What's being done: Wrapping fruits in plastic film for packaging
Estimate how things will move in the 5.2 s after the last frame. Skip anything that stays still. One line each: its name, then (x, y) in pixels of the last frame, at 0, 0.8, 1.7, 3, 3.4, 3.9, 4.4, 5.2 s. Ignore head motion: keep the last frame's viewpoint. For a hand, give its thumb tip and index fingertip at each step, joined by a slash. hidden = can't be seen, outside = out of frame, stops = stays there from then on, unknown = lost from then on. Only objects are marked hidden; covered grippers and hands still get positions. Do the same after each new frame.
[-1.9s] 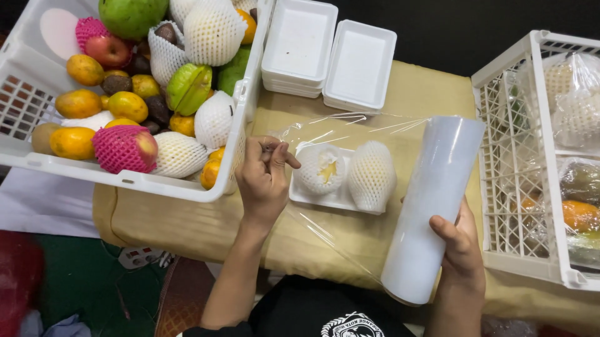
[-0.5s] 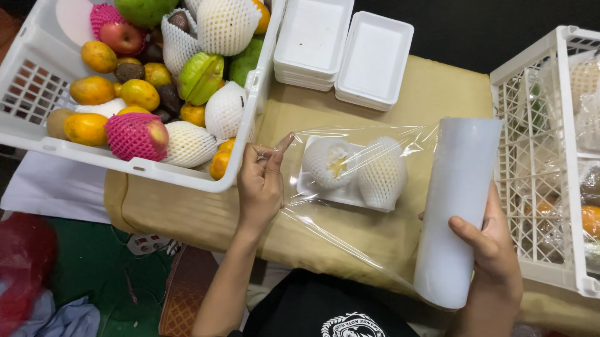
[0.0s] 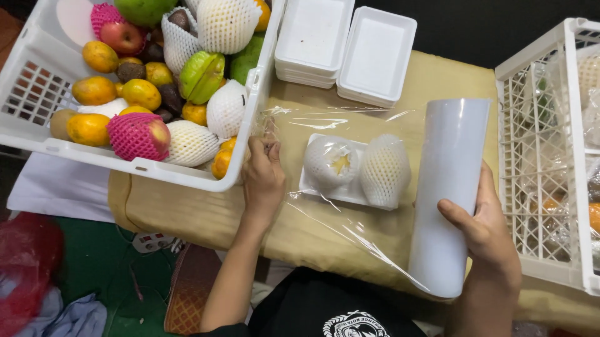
roll of clear plastic film: (448, 197) (454, 187) (463, 193) (481, 199) (480, 198) (479, 198) (479, 198) (463, 194)
left hand: (275, 147)/(272, 146) (292, 152)/(283, 140) (294, 153)/(286, 131) (289, 158)/(283, 131) (282, 146)/(283, 146) (285, 160)/(284, 165) (293, 167)/(283, 154) (349, 170)/(304, 138)
right hand: (444, 203)/(459, 159) (452, 183)/(491, 136) (461, 174)/(490, 147) (472, 191)/(486, 166) (470, 197)/(482, 168) (465, 197)/(483, 167) (462, 197)/(482, 168) (409, 182)/(422, 161)

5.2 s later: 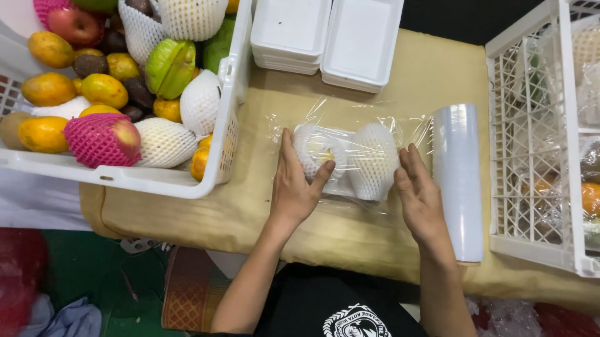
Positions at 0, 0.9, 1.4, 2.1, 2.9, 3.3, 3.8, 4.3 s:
roll of clear plastic film: (458, 183) (458, 183) (458, 183) (452, 185) (333, 175) (310, 168) (308, 167) (306, 166)
white foam tray with two net-sleeved fruits: (343, 163) (356, 163) (360, 166) (397, 157) (374, 140) (384, 144) (381, 157) (385, 153)
left hand: (337, 163)/(287, 130) (333, 168)/(311, 130) (333, 159)/(326, 149) (343, 152)/(361, 141) (320, 137)/(333, 131) (332, 139)/(342, 139) (345, 151)/(346, 147) (284, 140)/(330, 127)
right hand: (400, 171)/(412, 147) (397, 172)/(410, 147) (418, 180)/(435, 150) (449, 187)/(473, 146) (371, 160)/(381, 126) (402, 153)/(386, 114) (458, 152)/(449, 99) (465, 155)/(451, 111)

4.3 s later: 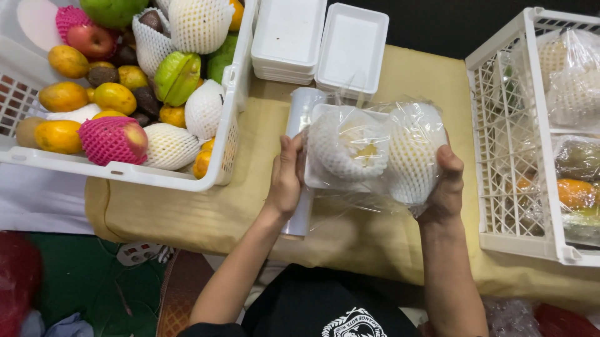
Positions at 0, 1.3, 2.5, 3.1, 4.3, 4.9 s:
roll of clear plastic film: (301, 162) (291, 161) (315, 125) (330, 120) (384, 126) (414, 162)
white foam tray with two net-sleeved fruits: (375, 152) (404, 160) (378, 162) (323, 160) (318, 152) (317, 151)
left hand: (281, 136)/(323, 126) (304, 166)/(285, 126) (298, 108)/(314, 107) (326, 108)/(323, 108) (325, 145)/(316, 99) (343, 160)/(333, 113)
right hand: (446, 149)/(433, 112) (475, 153)/(435, 125) (419, 153)/(427, 127) (337, 141)/(349, 116) (388, 111)/(386, 99) (411, 148)/(440, 112)

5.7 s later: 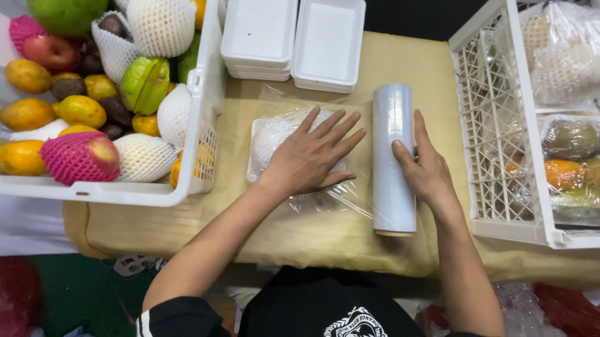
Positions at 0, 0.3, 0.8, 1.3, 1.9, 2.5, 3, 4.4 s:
roll of clear plastic film: (394, 159) (412, 159) (420, 159) (429, 157) (451, 155) (446, 157) stops
left hand: (355, 176)/(366, 129) (356, 180)/(368, 135) (353, 179)/(365, 137) (352, 177)/(365, 137) (353, 177)/(366, 137) (396, 167)/(416, 148) (398, 167)/(420, 150) (400, 136)/(409, 144)
right hand: (396, 140)/(417, 109) (403, 142)/(420, 112) (414, 143)/(430, 113) (428, 145)/(433, 117) (441, 141)/(447, 115) (440, 148)/(436, 118) (445, 153)/(434, 144) (428, 167)/(434, 165)

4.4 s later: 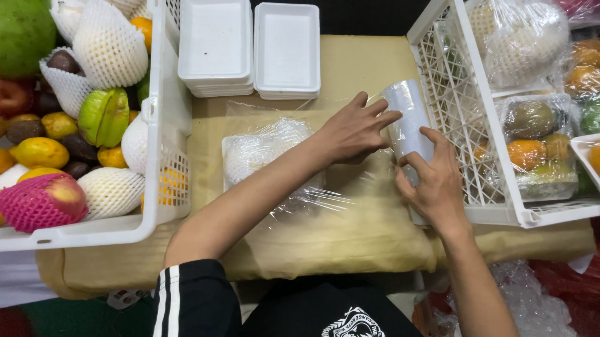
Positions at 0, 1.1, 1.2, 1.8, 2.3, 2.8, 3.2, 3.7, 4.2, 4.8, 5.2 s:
left hand: (370, 137)/(380, 144) (387, 166)/(388, 158) (387, 169)/(388, 161) (378, 189)/(375, 183) (385, 189)/(389, 188) (402, 198)/(400, 199) (371, 224)/(365, 225) (380, 161)/(374, 148) (357, 144)/(361, 147) (360, 134)/(363, 129) (353, 144)/(356, 147)
right hand: (400, 165)/(405, 162) (399, 159)/(396, 155) (398, 158)/(394, 154) (395, 159)/(390, 155) (392, 158)/(389, 155) (386, 158)/(393, 138) (391, 159)/(389, 156) (395, 163)/(401, 136) (384, 134)/(377, 127) (380, 145)/(375, 106) (394, 109)/(391, 103)

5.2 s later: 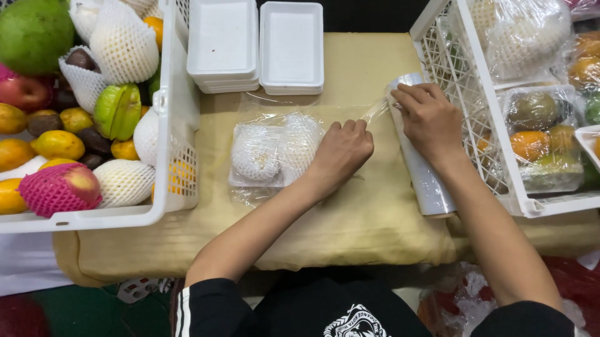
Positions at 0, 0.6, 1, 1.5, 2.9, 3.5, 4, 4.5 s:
roll of clear plastic film: (421, 145) (421, 148) (419, 148) (425, 146) (438, 146) stops
white foam tray with two net-sleeved fruits: (278, 152) (278, 152) (278, 152) (278, 152) (278, 152) (278, 152) (278, 152) (295, 156)
left hand: (357, 140)/(360, 142) (359, 118)/(363, 112) (357, 127)/(362, 129) (357, 130)/(364, 117) (346, 134)/(329, 131) (340, 120)/(333, 119) (338, 110)/(329, 112) (330, 92)/(326, 96)
right hand: (397, 105)/(393, 99) (378, 121)/(375, 106) (391, 95)/(391, 104) (402, 102)/(391, 94) (340, 163)/(347, 144) (375, 179)/(368, 180) (373, 182)/(366, 191) (346, 179)/(340, 183)

